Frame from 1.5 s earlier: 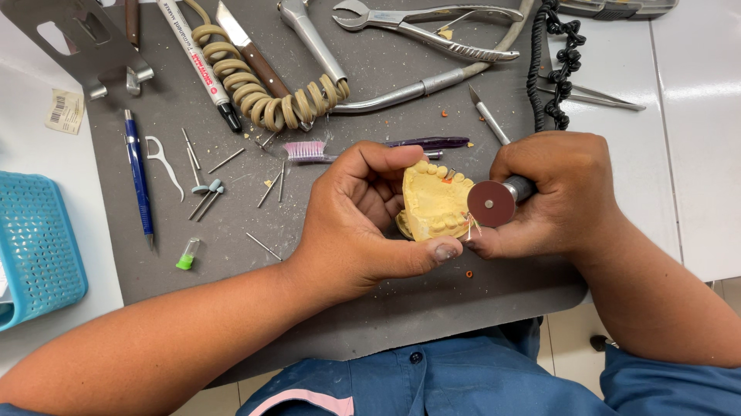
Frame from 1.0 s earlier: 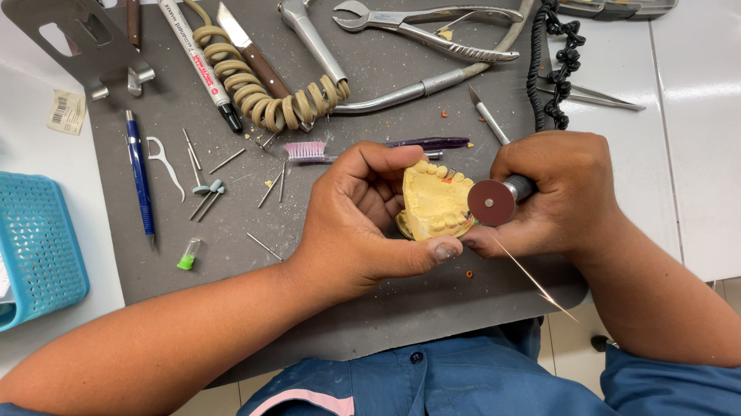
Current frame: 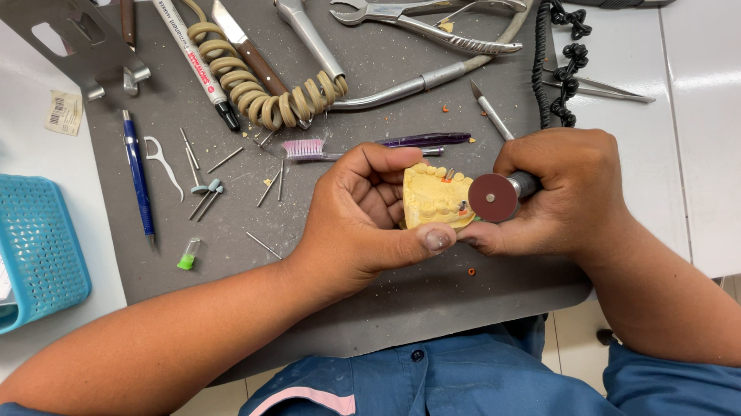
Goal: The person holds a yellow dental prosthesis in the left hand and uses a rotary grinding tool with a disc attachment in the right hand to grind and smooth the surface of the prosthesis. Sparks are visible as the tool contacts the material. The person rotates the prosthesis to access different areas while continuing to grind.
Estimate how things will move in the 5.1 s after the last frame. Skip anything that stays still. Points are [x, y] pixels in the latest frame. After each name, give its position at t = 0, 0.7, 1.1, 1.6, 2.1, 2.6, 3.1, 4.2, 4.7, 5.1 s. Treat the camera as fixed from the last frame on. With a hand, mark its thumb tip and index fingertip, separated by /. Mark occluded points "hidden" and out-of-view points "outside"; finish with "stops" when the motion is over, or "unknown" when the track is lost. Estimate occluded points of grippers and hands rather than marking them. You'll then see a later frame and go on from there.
yellow dental model: [438, 198] [436, 201] [450, 214] [457, 231] [458, 242] [457, 249] [461, 256] [469, 258] [478, 255] [479, 257]
rotary grinder with red disc: [514, 187] [511, 191] [527, 201] [518, 214] [521, 230] [518, 236] [515, 237] [521, 239] [531, 235] [530, 236]
left hand: [437, 233]/[418, 160] [440, 241]/[420, 159] [432, 220]/[434, 179] [433, 233]/[440, 202] [423, 222]/[442, 215] [426, 228]/[452, 217] [429, 236]/[459, 217] [445, 241]/[466, 218] [459, 241]/[481, 211] [461, 243]/[483, 214]
right hand: [459, 230]/[509, 188] [459, 235]/[507, 191] [462, 255]/[515, 208] [458, 273]/[507, 215] [464, 289]/[517, 224] [459, 305]/[517, 228] [461, 315]/[509, 231] [473, 314]/[513, 232] [479, 307]/[523, 233] [478, 308]/[519, 235]

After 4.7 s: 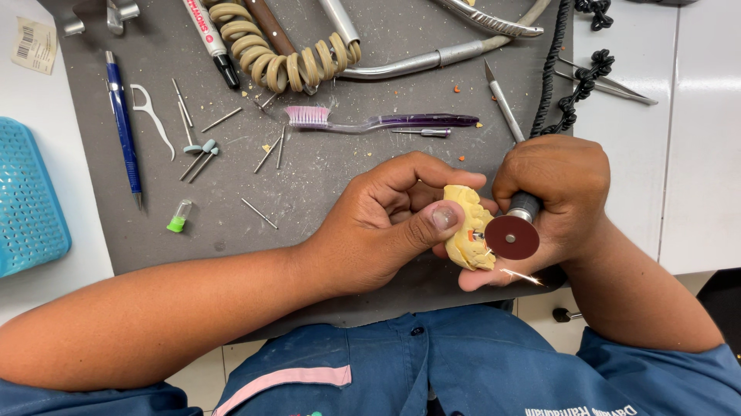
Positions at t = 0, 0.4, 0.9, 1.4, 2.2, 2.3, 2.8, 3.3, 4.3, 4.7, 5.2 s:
left hand: [451, 213]/[477, 185] [453, 216]/[478, 187] [450, 217]/[475, 187] [452, 219]/[477, 190] [456, 225]/[474, 194] stops

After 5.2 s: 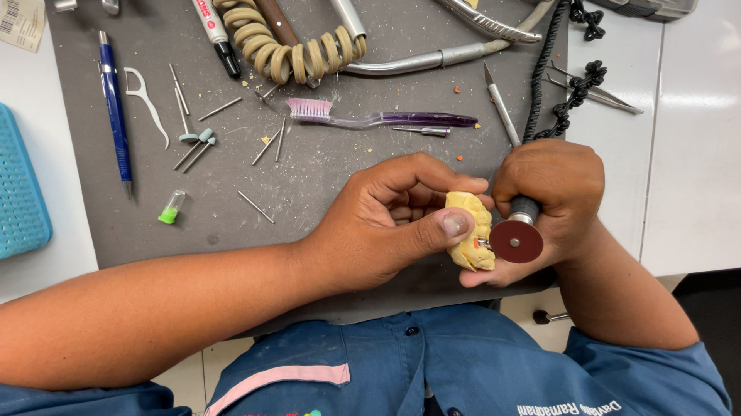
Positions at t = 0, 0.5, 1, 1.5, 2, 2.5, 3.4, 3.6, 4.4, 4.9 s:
yellow dental model: [470, 232] [471, 232] [473, 232] [474, 234] [474, 235] [474, 237] [481, 240] [483, 240] [483, 222] [492, 206]
rotary grinder with red disc: [522, 216] [524, 216] [524, 217] [525, 218] [525, 220] [525, 222] [531, 223] [533, 224] [559, 214] [555, 213]
right hand: [460, 271]/[514, 210] [461, 271]/[512, 210] [463, 270]/[513, 211] [464, 275]/[515, 211] [461, 273]/[513, 213] [463, 276]/[514, 215] [469, 281]/[518, 217] [471, 276]/[523, 217] [500, 250]/[550, 213] [507, 230]/[549, 212]

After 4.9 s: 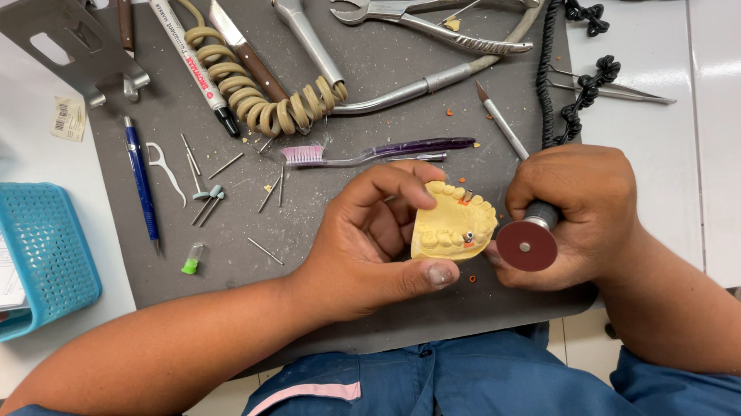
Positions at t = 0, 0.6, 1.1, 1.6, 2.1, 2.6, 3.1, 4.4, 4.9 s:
yellow dental model: [454, 222] [457, 220] [456, 240] [451, 248] [451, 244] [447, 255] [448, 257] [460, 246] [461, 245]
rotary grinder with red disc: [537, 221] [531, 221] [526, 230] [511, 229] [508, 220] [509, 232] [507, 233] [516, 224] [520, 223]
left hand: [445, 273]/[427, 206] [440, 272]/[422, 238] [425, 233]/[445, 200] [416, 214]/[459, 202] [410, 229]/[453, 194] [421, 255]/[450, 201] [424, 262]/[448, 203] [434, 249]/[461, 198] [438, 248]/[464, 195]
right hand: [487, 243]/[531, 220] [469, 263]/[524, 214] [464, 286]/[521, 223] [459, 310]/[514, 227] [450, 302]/[508, 217] [453, 308]/[510, 226] [451, 306]/[508, 227] [461, 293]/[518, 222] [461, 289]/[518, 220]

